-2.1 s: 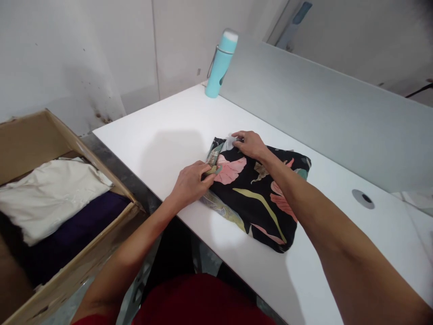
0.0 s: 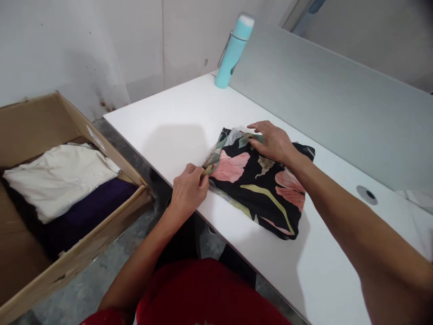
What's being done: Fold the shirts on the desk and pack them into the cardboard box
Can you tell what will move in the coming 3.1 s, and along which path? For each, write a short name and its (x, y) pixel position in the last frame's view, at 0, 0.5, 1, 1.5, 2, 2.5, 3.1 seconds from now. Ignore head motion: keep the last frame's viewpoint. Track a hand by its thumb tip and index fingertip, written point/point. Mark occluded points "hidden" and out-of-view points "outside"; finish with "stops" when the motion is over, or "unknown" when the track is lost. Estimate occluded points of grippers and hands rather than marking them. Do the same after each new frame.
black floral shirt: (258, 181) (261, 179) (259, 178) (257, 178) (260, 174) (254, 169) (273, 181)
left hand: (203, 176)/(204, 180) (219, 161)/(213, 169) (213, 168)/(214, 171) (204, 139)/(208, 144) (230, 145)/(214, 144) (229, 150)/(217, 143) (217, 158)/(212, 153)
right hand: (251, 140)/(245, 128) (255, 166)/(245, 157) (253, 166)/(242, 159) (319, 197)/(314, 188) (321, 203)/(314, 199) (291, 190)/(291, 188) (323, 190)/(319, 195)

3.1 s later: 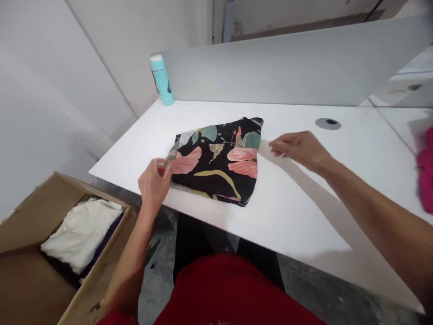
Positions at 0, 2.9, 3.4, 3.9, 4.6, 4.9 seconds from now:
black floral shirt: (216, 161) (61, 235) (94, 244) (115, 250) (128, 242) (127, 242)
left hand: (170, 165)/(168, 163) (30, 258)/(31, 254) unknown
right hand: (269, 147)/(269, 151) (88, 206)/(88, 205) unknown

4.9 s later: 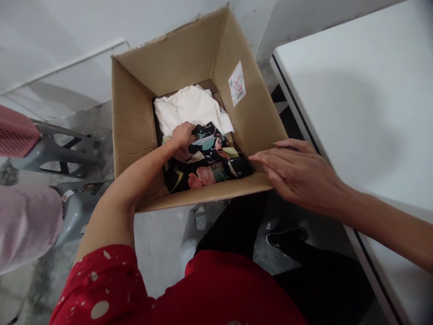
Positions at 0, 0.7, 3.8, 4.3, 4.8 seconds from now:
black floral shirt: (206, 160) (207, 162) (205, 170) (205, 165) (199, 158)
left hand: (193, 138)/(194, 135) (206, 150)/(199, 138) (222, 159)/(221, 161) (183, 169)/(183, 168) (188, 157)/(180, 159)
right hand: (265, 167)/(247, 165) (265, 169)/(243, 166) (263, 165)/(248, 166) (260, 165)/(247, 165) outside

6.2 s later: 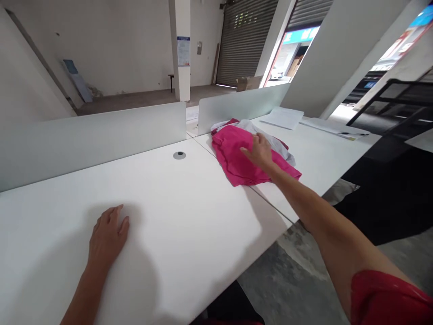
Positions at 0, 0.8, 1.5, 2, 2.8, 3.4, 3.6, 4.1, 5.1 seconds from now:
pink button-up shirt: (245, 157) (233, 163) (194, 218) (193, 219) (189, 213) (196, 218) (195, 219) (199, 216) (195, 227)
left hand: (124, 216)/(120, 207) (125, 216)/(126, 208) (128, 216)/(127, 208) (124, 216)/(128, 219) (123, 213)/(126, 211) (136, 217)/(132, 211) stops
right hand: (241, 148)/(251, 136) (227, 160)/(227, 154) (187, 182)/(188, 184) (193, 182)/(190, 184) (194, 182)/(191, 183) (196, 185)/(195, 185) (197, 187)/(196, 186) (197, 186)/(197, 187) (195, 178)/(198, 180)

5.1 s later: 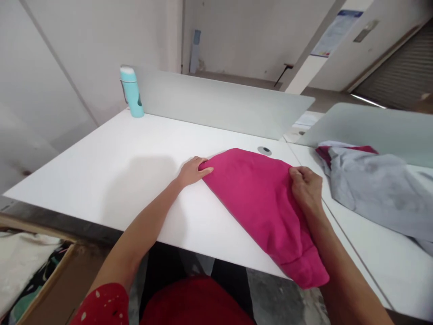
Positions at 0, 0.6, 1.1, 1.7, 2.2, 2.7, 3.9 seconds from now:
pink button-up shirt: (262, 206) (244, 213) (233, 223) (232, 220) (230, 214) (228, 194) (229, 194)
left hand: (212, 168)/(209, 164) (203, 158)/(205, 162) (204, 155)/(203, 165) (212, 168)/(211, 168) (193, 150)/(200, 146) (173, 148)/(176, 148) (178, 149)/(177, 152)
right hand: (287, 169)/(287, 174) (183, 230)/(177, 225) (237, 174)/(236, 172) (235, 179)/(237, 176) (255, 168)/(257, 176) (287, 176)/(286, 177) (278, 178)/(277, 178)

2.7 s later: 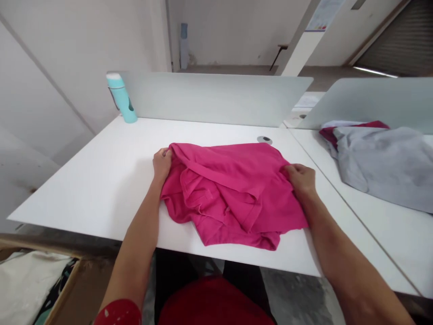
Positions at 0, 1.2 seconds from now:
right hand: (291, 165)/(291, 167) (283, 169)/(282, 169)

